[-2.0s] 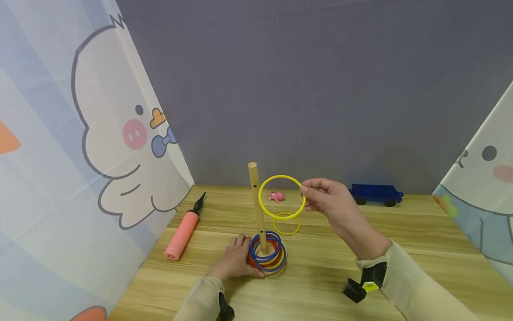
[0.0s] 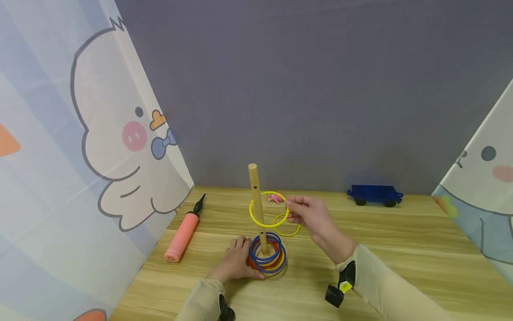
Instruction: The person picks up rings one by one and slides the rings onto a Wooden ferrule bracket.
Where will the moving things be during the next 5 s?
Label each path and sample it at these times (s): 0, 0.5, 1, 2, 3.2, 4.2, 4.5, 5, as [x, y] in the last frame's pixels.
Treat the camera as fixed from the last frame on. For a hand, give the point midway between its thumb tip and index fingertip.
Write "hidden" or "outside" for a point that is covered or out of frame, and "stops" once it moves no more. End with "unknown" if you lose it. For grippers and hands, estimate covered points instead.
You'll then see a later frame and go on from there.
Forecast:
yellow plastic ring: [269, 210] [267, 225] [270, 240] stops
yellow plastic ring: [287, 225] [287, 225] [287, 225] [287, 224] [307, 249] [313, 248] [315, 242] [307, 231]
right hand: [287, 205] [283, 222] [284, 237] [296, 237] [324, 249] [329, 248] [331, 243] [324, 228]

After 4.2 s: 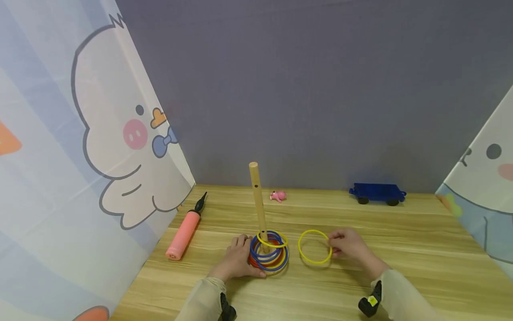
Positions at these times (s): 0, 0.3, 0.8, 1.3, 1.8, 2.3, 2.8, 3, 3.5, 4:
yellow plastic ring: [315, 247] [316, 241] [309, 230] [293, 214] [283, 200] [274, 188] [261, 175] [260, 181] [265, 210] [270, 235]
right hand: [331, 247] [333, 242] [325, 227] [312, 211] [303, 194] [294, 181] [281, 170] [279, 175] [281, 206] [284, 232]

